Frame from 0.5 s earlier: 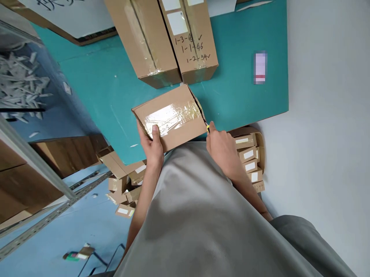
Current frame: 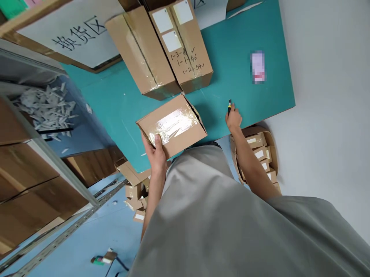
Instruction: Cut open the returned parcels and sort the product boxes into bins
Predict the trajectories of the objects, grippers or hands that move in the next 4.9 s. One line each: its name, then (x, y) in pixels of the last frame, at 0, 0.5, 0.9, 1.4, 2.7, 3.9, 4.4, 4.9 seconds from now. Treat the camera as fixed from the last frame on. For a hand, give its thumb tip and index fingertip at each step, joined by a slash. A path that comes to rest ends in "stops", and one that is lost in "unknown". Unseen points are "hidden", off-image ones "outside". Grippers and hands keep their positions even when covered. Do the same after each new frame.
taped brown cardboard parcel: (172, 126) (164, 131) (152, 138) (134, 155) (135, 157) (129, 166) (125, 170) (136, 162)
right hand: (227, 111)/(233, 104) (199, 117)/(196, 113) (204, 118)/(198, 118) (192, 113)/(207, 96) (202, 109)/(202, 112) (183, 117)/(183, 94) (205, 122)/(206, 104) (206, 119)/(199, 110)

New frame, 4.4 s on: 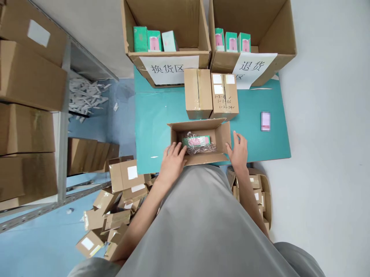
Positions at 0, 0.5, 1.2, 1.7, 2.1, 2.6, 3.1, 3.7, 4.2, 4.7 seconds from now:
taped brown cardboard parcel: (200, 142) (196, 144) (187, 145) stops
green and pink product box: (198, 142) (198, 142) (198, 143) (193, 143) (195, 136) (202, 132) (192, 120) (197, 124) (198, 124) (201, 128)
clear bubble wrap: (198, 148) (198, 147) (196, 149) (192, 150) (192, 148) (171, 146) stops
left hand: (190, 159)/(189, 146) (189, 155)/(190, 139) (194, 148)/(197, 141) (189, 148)/(190, 141) (192, 144)/(189, 137) (194, 146)/(200, 134) (195, 143)/(191, 130) (192, 144)/(192, 134) (200, 146)/(192, 134) (192, 145)/(191, 138)
right hand: (228, 142)/(232, 130) (230, 140)/(226, 133) (211, 145)/(208, 142) (201, 143)/(201, 137) (210, 143)/(208, 131) (210, 143)/(217, 140) (199, 137)/(208, 126) (201, 137)/(208, 125) (199, 139)/(210, 125) (205, 138)/(210, 128)

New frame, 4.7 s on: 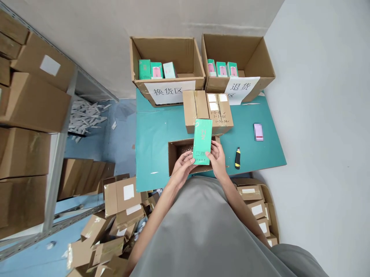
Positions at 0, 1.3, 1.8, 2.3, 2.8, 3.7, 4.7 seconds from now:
green and pink product box: (202, 142) (196, 141) (200, 143) (196, 140) (195, 141) (195, 142) (200, 145)
right hand: (205, 150)/(209, 141) (197, 152)/(205, 140) (203, 151)/(208, 145) (197, 152)/(206, 140) (197, 151)/(202, 142) (198, 151)/(203, 141) (205, 139)/(209, 125)

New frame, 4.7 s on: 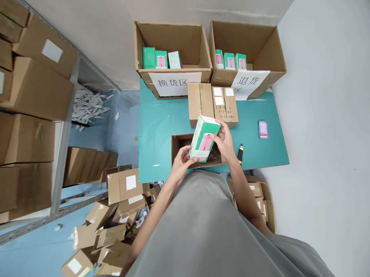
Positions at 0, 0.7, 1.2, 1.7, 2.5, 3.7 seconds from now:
green and pink product box: (204, 139) (194, 156) (210, 143) (201, 141) (208, 141) (246, 102)
left hand: (197, 158)/(191, 148) (186, 135)/(187, 133) (195, 157)/(191, 144) (195, 143)/(186, 127) (205, 136)/(196, 129) (246, 111)/(236, 109)
right hand: (210, 134)/(214, 119) (202, 177)/(196, 181) (223, 140)/(228, 131) (218, 131)/(212, 137) (221, 138)/(205, 144) (249, 111)/(247, 101)

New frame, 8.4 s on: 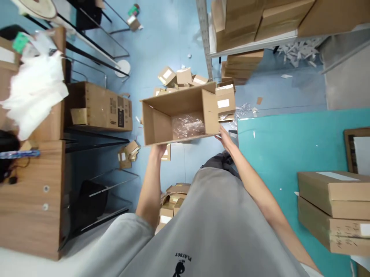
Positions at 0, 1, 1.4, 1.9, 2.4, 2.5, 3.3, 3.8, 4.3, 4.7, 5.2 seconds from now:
taped brown cardboard parcel: (180, 114) (195, 136) hidden hidden hidden hidden hidden hidden hidden hidden hidden
cardboard parcel with handwritten numbers and white labels: (332, 229) (332, 229) (332, 229) (332, 229) (348, 231) (345, 233) (289, 207) (272, 179) (273, 178) (274, 182) (269, 177)
left hand: (146, 123)/(155, 123) (255, 147)/(251, 148) (284, 188)/(275, 182) (309, 223)/(311, 217) (312, 226)/(315, 221) (307, 226)/(310, 222) (267, 179)/(270, 175) (251, 164)/(256, 158) (251, 162)/(254, 159) (264, 163)/(263, 160) (255, 164)/(257, 158)
right hand: (216, 126)/(213, 121) (246, 157)/(246, 154) (273, 196)/(272, 193) (301, 235)/(300, 230) (321, 232)/(322, 233) (318, 233)/(318, 234) (298, 246)/(293, 242) (271, 208)/(263, 202) (259, 196)/(260, 196) (272, 206)/(269, 203) (261, 201)/(257, 196)

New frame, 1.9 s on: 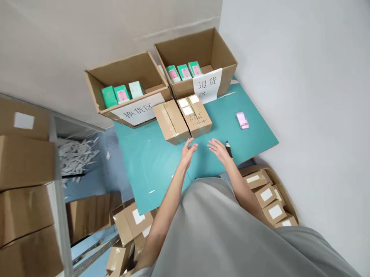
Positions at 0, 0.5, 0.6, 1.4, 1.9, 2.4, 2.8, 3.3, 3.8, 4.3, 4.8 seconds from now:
cardboard parcel with handwritten numbers and white labels: (195, 115) (195, 113) (197, 115) (199, 147) (185, 162) (185, 160) (185, 165) (184, 166) (181, 165) (184, 171) (185, 165)
left hand: (198, 144)/(195, 139) (202, 135)/(199, 132) (204, 137)/(201, 134) (183, 173)/(181, 167) (178, 185)/(174, 178) (177, 186)/(175, 180) (170, 182)/(170, 179) (174, 187)/(171, 182) (172, 189)/(170, 184) (165, 184)/(165, 180) (173, 188)/(169, 178)
right hand: (211, 141)/(210, 138) (205, 126)/(208, 120) (206, 128)/(209, 122) (222, 137)/(224, 135) (207, 158)/(207, 160) (204, 166)/(206, 161) (203, 163)/(205, 157) (206, 165)/(206, 165) (202, 173)/(206, 172) (203, 162)/(204, 160) (207, 166)/(206, 158)

